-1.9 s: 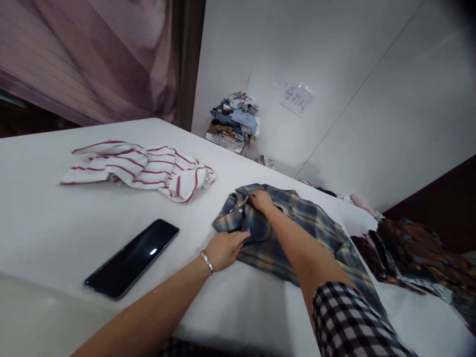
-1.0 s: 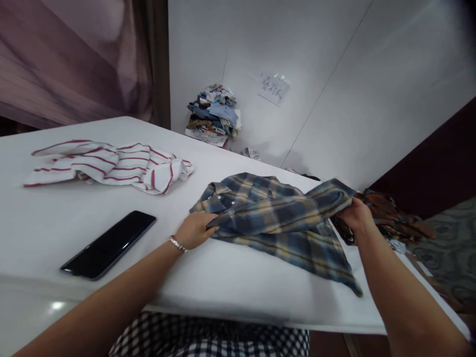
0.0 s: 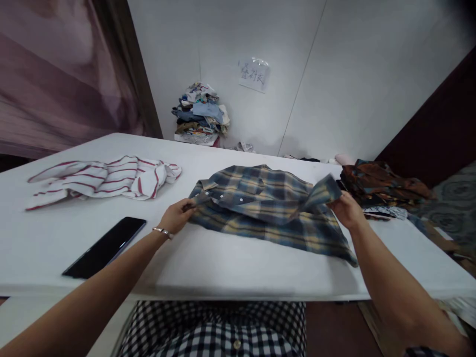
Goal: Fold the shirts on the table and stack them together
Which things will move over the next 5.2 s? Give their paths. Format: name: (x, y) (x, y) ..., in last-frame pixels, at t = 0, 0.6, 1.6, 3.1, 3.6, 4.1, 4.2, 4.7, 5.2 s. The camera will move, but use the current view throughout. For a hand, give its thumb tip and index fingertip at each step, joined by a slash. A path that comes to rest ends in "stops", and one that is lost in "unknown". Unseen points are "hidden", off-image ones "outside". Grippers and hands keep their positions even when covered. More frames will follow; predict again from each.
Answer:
blue and yellow plaid shirt: (268, 204) (259, 202) (264, 202) (255, 200) (254, 202) (264, 198) (266, 198) (265, 199) (264, 203)
left hand: (196, 209)/(196, 207) (195, 215)/(195, 212) (199, 205)/(205, 202) (198, 217)/(206, 208) (192, 219)/(204, 208) (191, 211)/(196, 212) (192, 209)/(197, 210) (199, 207)/(201, 207) (203, 224)/(201, 228)
right hand: (337, 193)/(339, 192) (323, 215)/(324, 214) (347, 209)/(349, 201) (260, 208)/(266, 211) (267, 195)/(268, 199) (253, 227)/(249, 216) (255, 225)/(250, 214) (265, 210)/(258, 208) (264, 228)/(259, 227)

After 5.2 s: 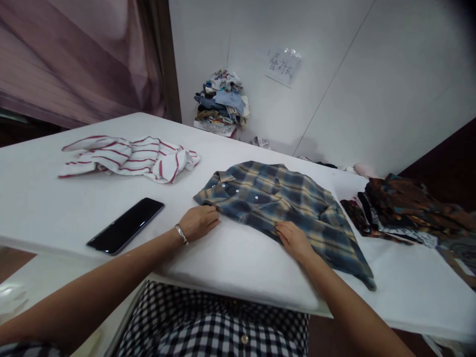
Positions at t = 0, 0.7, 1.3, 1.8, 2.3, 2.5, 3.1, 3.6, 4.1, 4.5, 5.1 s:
blue and yellow plaid shirt: (283, 205) (281, 205) (277, 207) (275, 206) (276, 203) (276, 202) (286, 208) (280, 205) (271, 214) (266, 213) (263, 212)
left hand: (219, 217)/(216, 219) (213, 215)/(212, 221) (227, 212)/(225, 207) (237, 200)/(232, 204) (237, 198)/(230, 201) (235, 199)/(228, 201) (208, 212)/(213, 210) (203, 201)/(205, 204) (196, 221)/(206, 217) (236, 225)/(241, 211) (230, 225)/(240, 210)
right hand: (279, 231)/(273, 228) (279, 238)/(273, 231) (284, 214)/(282, 209) (286, 199)/(284, 202) (285, 200)/(286, 198) (276, 222)/(271, 211) (306, 261)/(298, 248) (347, 265)/(331, 253) (344, 276)/(334, 259) (323, 251)/(323, 237) (334, 219)/(333, 212)

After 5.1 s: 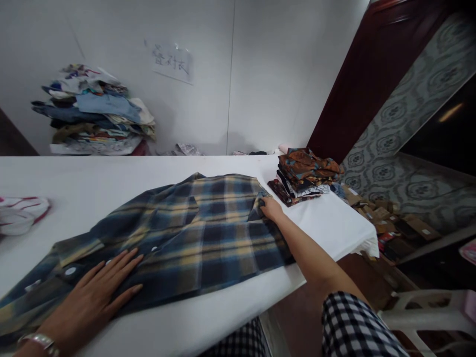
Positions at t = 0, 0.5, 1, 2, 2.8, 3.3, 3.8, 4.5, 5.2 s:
blue and yellow plaid shirt: (182, 240) (187, 245) (189, 248) (203, 252) (205, 241) (195, 239) (196, 243) (193, 245) (200, 255)
left hand: (132, 288)/(139, 259) (137, 288)/(145, 257) (137, 273)/(144, 251) (183, 236)/(184, 236) (188, 176)/(189, 179) (160, 149)/(165, 152) unknown
right hand: (264, 207)/(263, 200) (279, 216)/(277, 210) (247, 209)/(247, 200) (238, 215)/(240, 205) (236, 213)/(239, 204) (236, 214)/(240, 204) (247, 204)/(248, 194) (258, 200)/(251, 186) (281, 213)/(274, 213)

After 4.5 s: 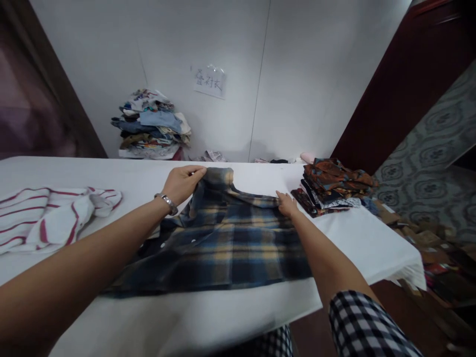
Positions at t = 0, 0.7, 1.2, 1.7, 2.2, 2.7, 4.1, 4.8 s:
blue and yellow plaid shirt: (223, 241) (232, 251) (227, 249) (219, 254) (209, 243) (215, 253) (210, 253) (221, 249)
left hand: (205, 172)/(207, 173) (211, 225)/(218, 223) (231, 262)/(238, 259) (195, 254)/(199, 236) (184, 193)/(189, 185) (175, 231)/(185, 227) (172, 228)/(178, 225) (183, 208)/(192, 206)
right hand: (282, 207)/(275, 193) (306, 221)/(298, 221) (242, 235)/(242, 224) (269, 219)/(274, 206) (261, 217)/(258, 201) (268, 305)/(257, 293) (319, 256)/(325, 257) (283, 211)/(283, 207)

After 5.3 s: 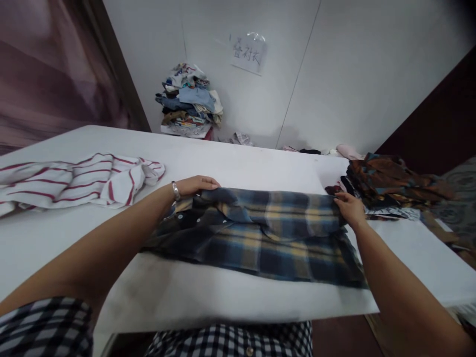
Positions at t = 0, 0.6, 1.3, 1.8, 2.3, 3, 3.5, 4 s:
blue and yellow plaid shirt: (253, 233) (259, 235) (258, 237) (257, 234) (261, 236) (258, 232) (252, 232) (233, 225)
left hand: (219, 191)/(221, 195) (227, 221)/(231, 217) (187, 194)/(187, 192) (171, 195)/(170, 197) (175, 195)/(170, 187) (217, 202)/(218, 200) (226, 225)/(229, 216) (279, 250)/(283, 230)
right hand: (333, 199)/(332, 196) (329, 209)/(335, 207) (331, 214)/(333, 211) (331, 214)/(333, 211) (326, 213)/(331, 209) (328, 213)/(330, 210) (326, 215)/(333, 208) (337, 225)/(341, 221)

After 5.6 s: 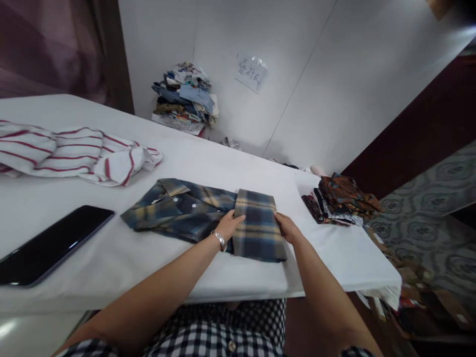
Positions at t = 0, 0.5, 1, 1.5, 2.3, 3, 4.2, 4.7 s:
blue and yellow plaid shirt: (216, 217) (233, 230) (238, 228) (234, 217) (235, 220) (244, 216) (231, 202) (232, 206)
left hand: (247, 215)/(245, 212) (179, 208)/(173, 196) (188, 195)/(181, 191) (232, 155)/(231, 145) (208, 280)/(227, 258) (204, 229)/(209, 234) unknown

